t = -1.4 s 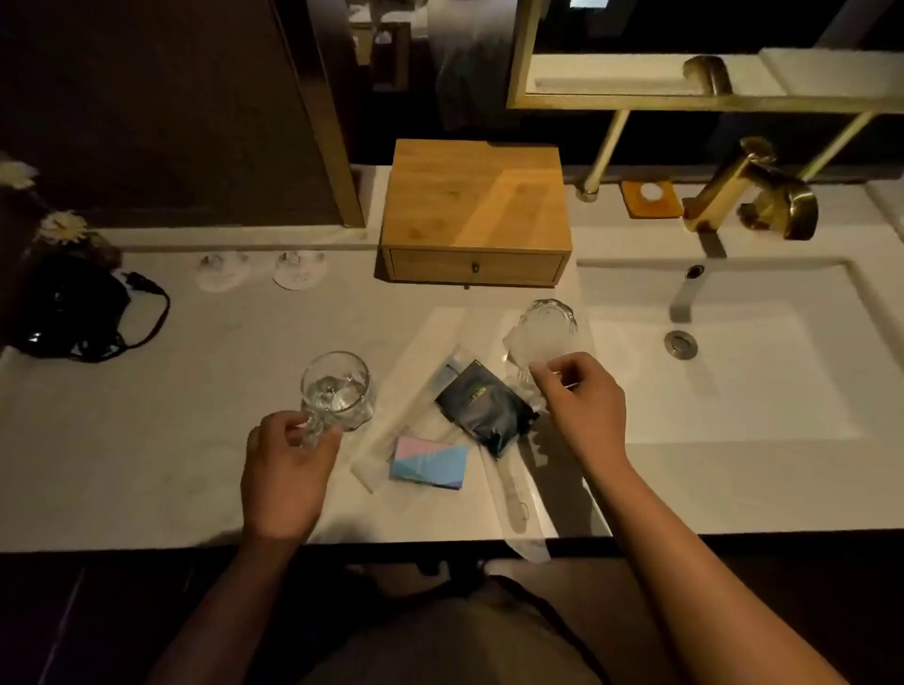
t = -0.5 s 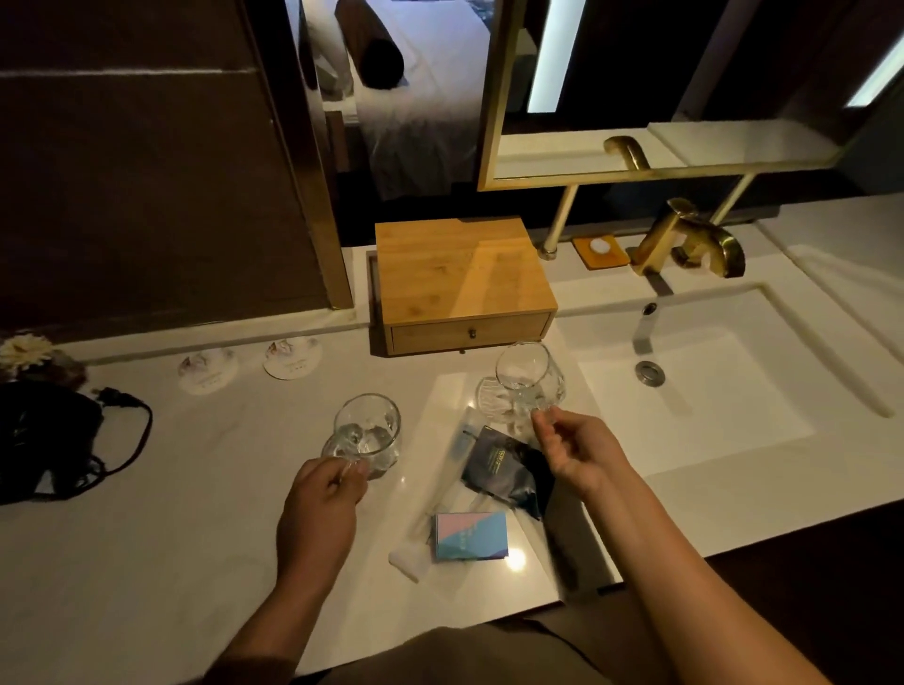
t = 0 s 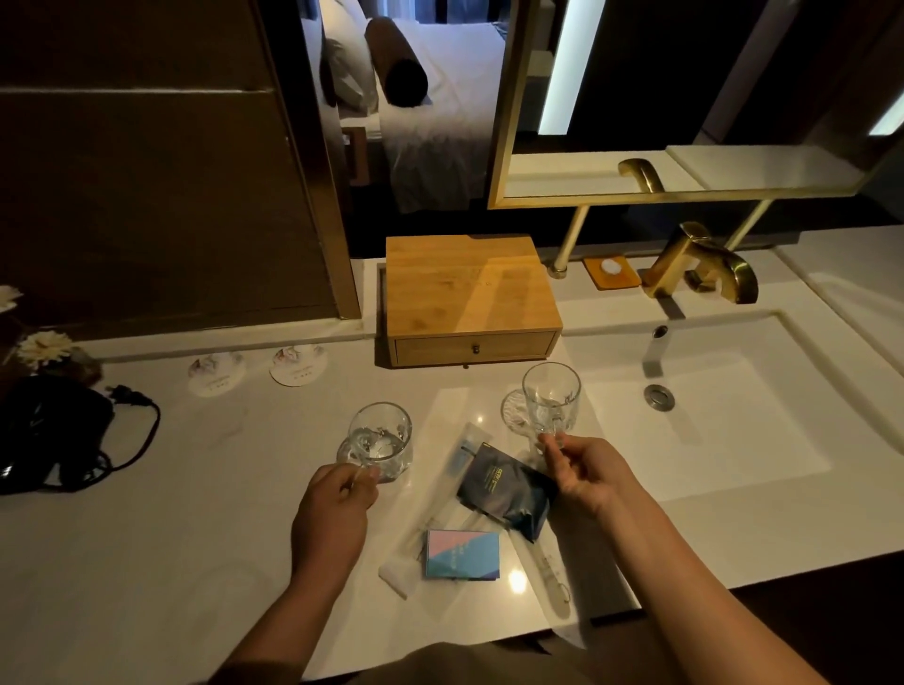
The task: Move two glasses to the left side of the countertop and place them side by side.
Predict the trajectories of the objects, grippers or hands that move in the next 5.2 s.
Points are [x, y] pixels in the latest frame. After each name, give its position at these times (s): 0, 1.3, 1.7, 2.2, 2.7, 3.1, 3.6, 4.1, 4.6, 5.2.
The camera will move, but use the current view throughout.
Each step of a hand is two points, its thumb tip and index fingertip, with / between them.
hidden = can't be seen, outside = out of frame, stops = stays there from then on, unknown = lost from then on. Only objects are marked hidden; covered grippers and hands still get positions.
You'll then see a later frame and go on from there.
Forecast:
clear glass mug: [381, 441] [383, 441] [379, 439] [274, 445] [185, 392] [191, 357] [200, 355] stops
clear glass mug: [551, 398] [569, 405] [541, 393] [389, 395] [303, 350] [299, 336] [296, 333] stops
left hand: [368, 472]/[372, 477] [371, 478]/[376, 483] [356, 470]/[361, 492] [252, 481]/[266, 479] [167, 422]/[177, 417] [174, 385]/[181, 385] [184, 381]/[191, 379] [193, 423]/[177, 412] [180, 406]/[179, 405] [177, 409]/[180, 407]
right hand: [545, 439]/[543, 432] [556, 424]/[558, 451] [538, 417]/[542, 444] [395, 419]/[401, 438] [307, 369]/[315, 387] [305, 352]/[312, 366] [302, 352]/[309, 367] [288, 361]/[298, 376] [295, 357]/[298, 367] [289, 361]/[291, 368]

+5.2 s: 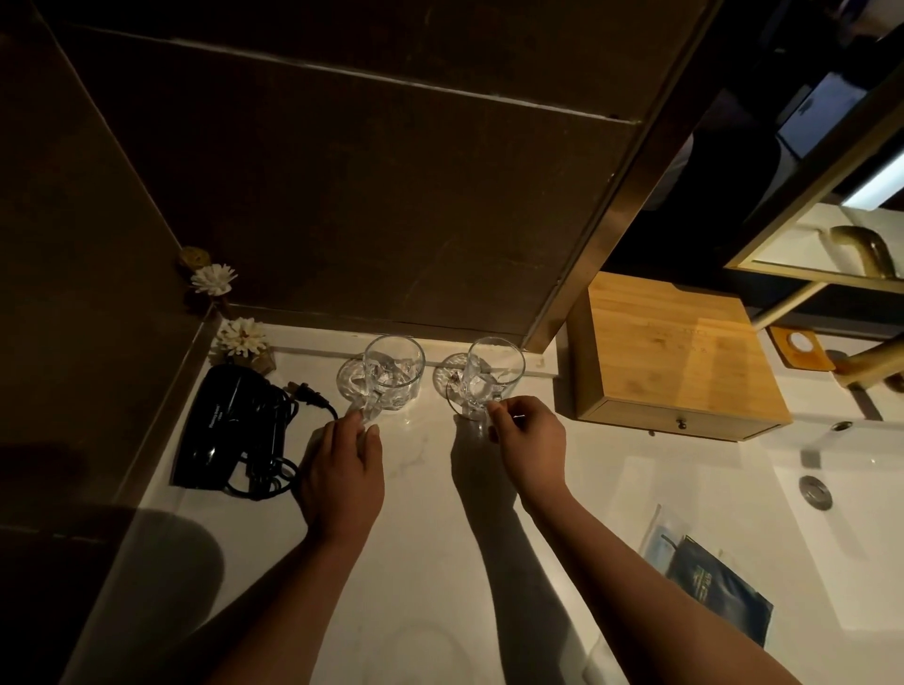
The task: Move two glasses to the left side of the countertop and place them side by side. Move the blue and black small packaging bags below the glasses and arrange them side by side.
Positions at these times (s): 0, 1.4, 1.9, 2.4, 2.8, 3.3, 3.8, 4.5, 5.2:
small blue and pink packet: [661, 660] [661, 660] [661, 660] [661, 660] [661, 660] [661, 660] [665, 659] [442, 505] [371, 492]
small black sachet: [720, 593] [720, 593] [720, 593] [720, 593] [720, 593] [720, 593] [709, 595] [572, 529] [525, 478]
left hand: [370, 430]/[360, 420] [376, 402]/[378, 398] [391, 409]/[391, 408] [398, 407]/[390, 403] [396, 430]/[375, 411] [588, 612]/[586, 577] outside/[672, 616] [465, 531]/[431, 523] [385, 537]/[360, 495]
right hand: [493, 400]/[493, 408] [518, 459]/[539, 437] [519, 459]/[539, 437] [519, 459]/[538, 436] [517, 456]/[536, 436] [721, 560]/[713, 536] [717, 632]/[728, 574] [584, 519]/[590, 527] [513, 492]/[526, 462]

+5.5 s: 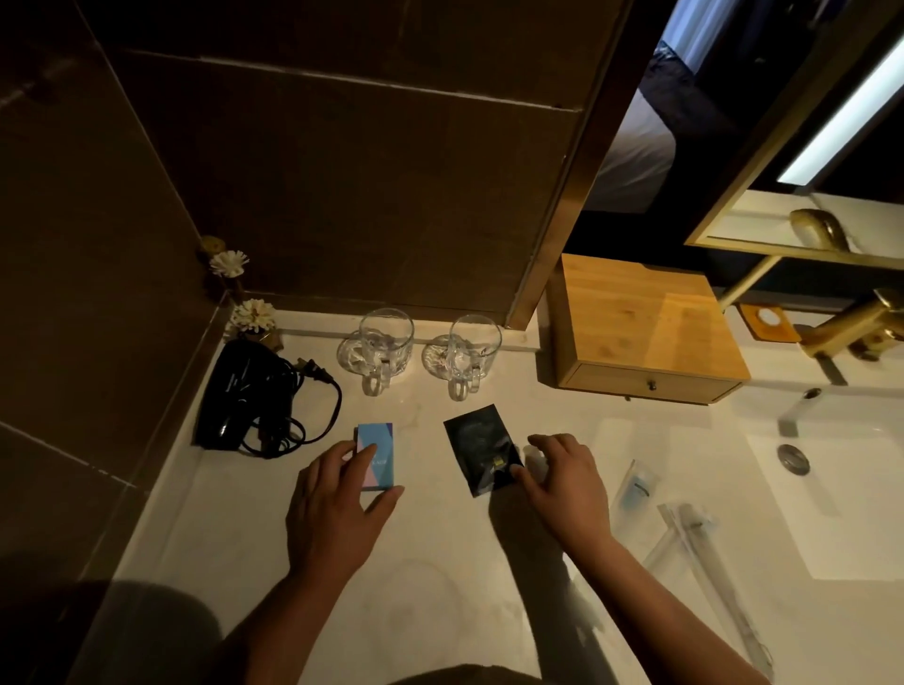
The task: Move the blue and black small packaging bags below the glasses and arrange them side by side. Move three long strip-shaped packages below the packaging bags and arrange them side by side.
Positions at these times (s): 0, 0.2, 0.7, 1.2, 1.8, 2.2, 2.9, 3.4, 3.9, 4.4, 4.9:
small blue and pink packet: [374, 455] [379, 447] [379, 441] [381, 426] stops
small black sachet: [483, 449] [483, 450] [474, 448] [465, 433] [459, 425] stops
long wrapped comb packet: [723, 586] [723, 586] [723, 586] [723, 586] [723, 586] [723, 586] [723, 586] [723, 586] [723, 586] [728, 584] [761, 573]
left hand: [396, 499]/[369, 452] [400, 487]/[373, 445] [388, 484]/[378, 449] [382, 467]/[378, 437] [382, 461]/[379, 432] [386, 458]/[380, 424] [375, 463]/[374, 443] [378, 465]/[374, 435] [424, 499]/[424, 483] [627, 537]/[601, 510] [594, 540]/[599, 542]
right hand: [512, 462]/[529, 437] [494, 472]/[516, 443] [480, 473]/[499, 441] [467, 456]/[490, 437] [461, 447]/[485, 431] [458, 448]/[485, 425] [458, 445]/[484, 420] [462, 443]/[487, 417] [619, 519]/[620, 506] [727, 573]/[738, 576] [777, 563]/[779, 556]

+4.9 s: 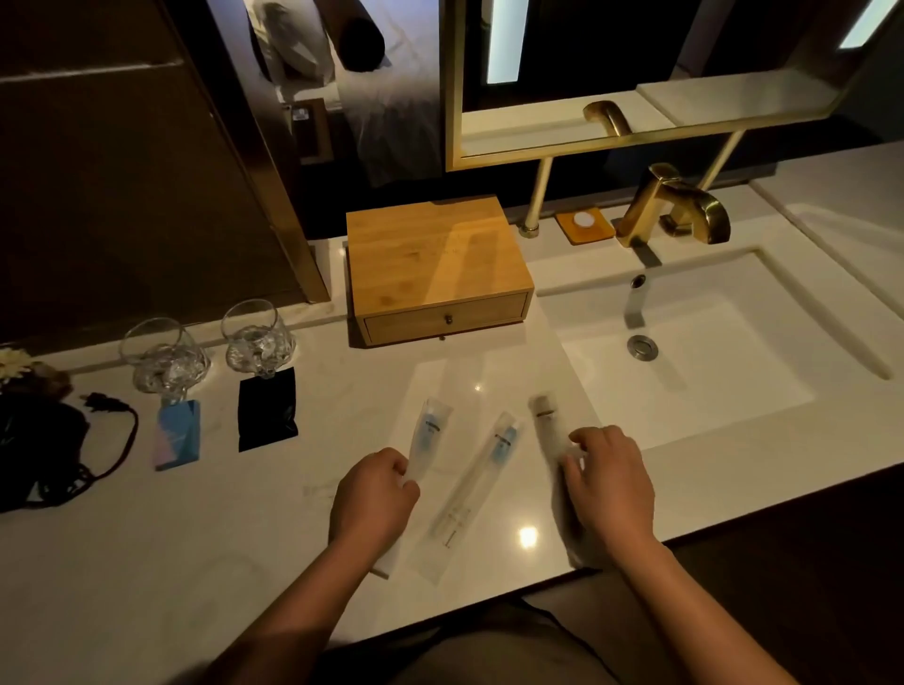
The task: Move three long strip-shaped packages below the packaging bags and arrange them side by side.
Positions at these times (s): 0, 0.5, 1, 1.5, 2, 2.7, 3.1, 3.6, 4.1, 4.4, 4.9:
long wrapped toothbrush packet: [408, 483] [350, 495] [215, 562] [151, 588] stops
long wrapped toothbrush packet: [472, 493] [462, 499] [406, 511] [325, 544] [253, 548] [252, 553] [223, 570] stops
left hand: [403, 484]/[403, 485] [356, 488]/[351, 476] [224, 558]/[201, 560] [149, 580]/[130, 590] [124, 585]/[133, 545] [118, 604]/[144, 541] [121, 608]/[141, 541] [124, 604]/[144, 547] [129, 603]/[145, 545] [124, 605]/[144, 544] [96, 583]/[125, 550]
right hand: [568, 452]/[572, 445] [449, 461]/[466, 454] [377, 486]/[367, 433] [294, 514]/[292, 459] [222, 517]/[246, 464] [222, 535]/[251, 509] [181, 545]/[209, 511] [224, 544]/[234, 521] [217, 542]/[230, 522] [212, 542]/[234, 523] [345, 506]/[365, 487]

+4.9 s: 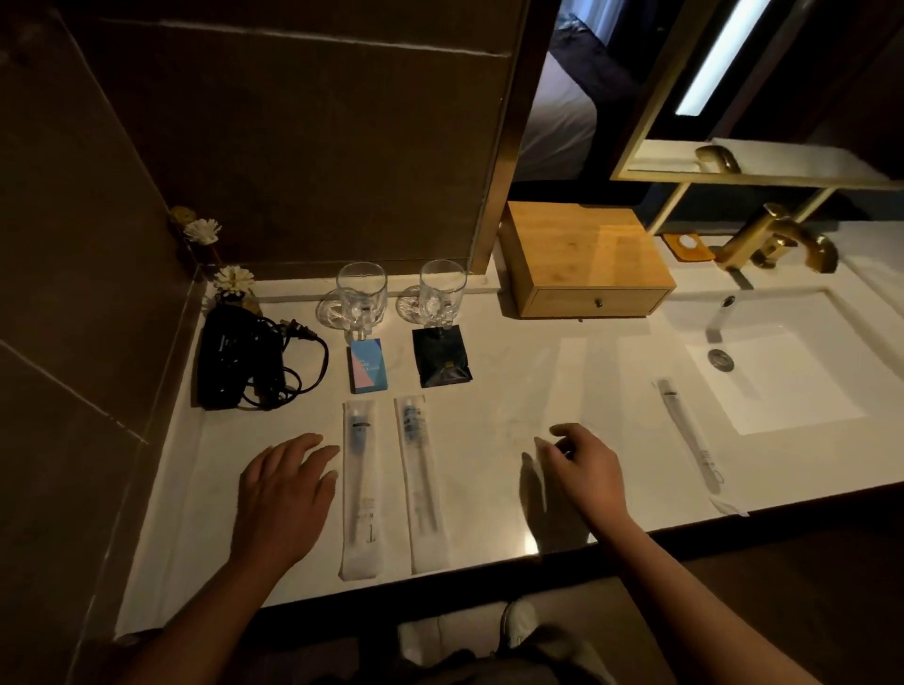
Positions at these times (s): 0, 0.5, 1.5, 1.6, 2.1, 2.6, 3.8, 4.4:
long wrapped comb packet: [692, 438] [691, 442] [569, 449] [534, 454] [512, 464] [500, 468] [484, 472] [483, 472]
right hand: [542, 437]/[548, 426] [673, 427]/[694, 429] [560, 437]/[563, 435] [523, 440]/[530, 440] [514, 449]/[526, 434] [495, 461]/[498, 450] [482, 461]/[485, 450] [502, 470]/[499, 471]

